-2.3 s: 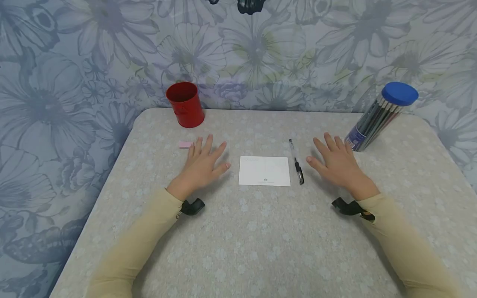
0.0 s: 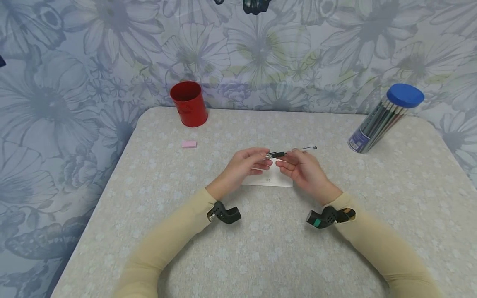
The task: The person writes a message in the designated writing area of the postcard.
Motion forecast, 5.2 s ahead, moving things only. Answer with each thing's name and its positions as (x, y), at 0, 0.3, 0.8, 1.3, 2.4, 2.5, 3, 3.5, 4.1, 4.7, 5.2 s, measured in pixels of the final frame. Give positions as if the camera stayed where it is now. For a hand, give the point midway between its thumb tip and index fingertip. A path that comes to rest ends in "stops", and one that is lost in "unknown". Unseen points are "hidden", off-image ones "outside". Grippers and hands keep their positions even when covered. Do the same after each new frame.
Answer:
clear pen with black grip: (290, 151) (288, 154) (287, 156) (289, 156) (301, 156) (301, 156) (302, 155) (305, 156) (305, 150) (281, 149) (278, 148)
pen cap with black clip: (267, 156) (262, 153) (261, 153) (255, 150) (232, 152) stops
left hand: (262, 153) (260, 153) (259, 153) (252, 151) (225, 150) (225, 149) (223, 149) (222, 148) (230, 163) (239, 178) (240, 176)
right hand: (282, 154) (280, 156) (270, 152) (273, 153) (284, 152) (285, 152) (285, 151) (287, 152) (286, 148) (263, 148) (258, 149)

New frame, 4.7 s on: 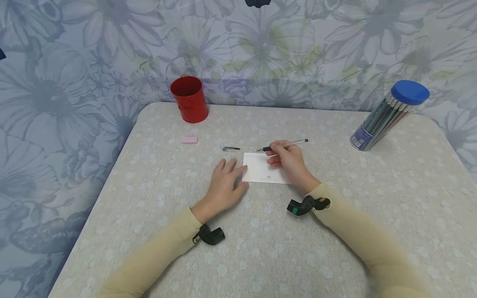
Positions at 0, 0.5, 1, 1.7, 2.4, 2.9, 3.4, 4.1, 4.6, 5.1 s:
clear pen with black grip: (282, 146) (279, 145) (276, 147) (272, 150) stops
right hand: (265, 145) (260, 146) (254, 149) (252, 153) stops

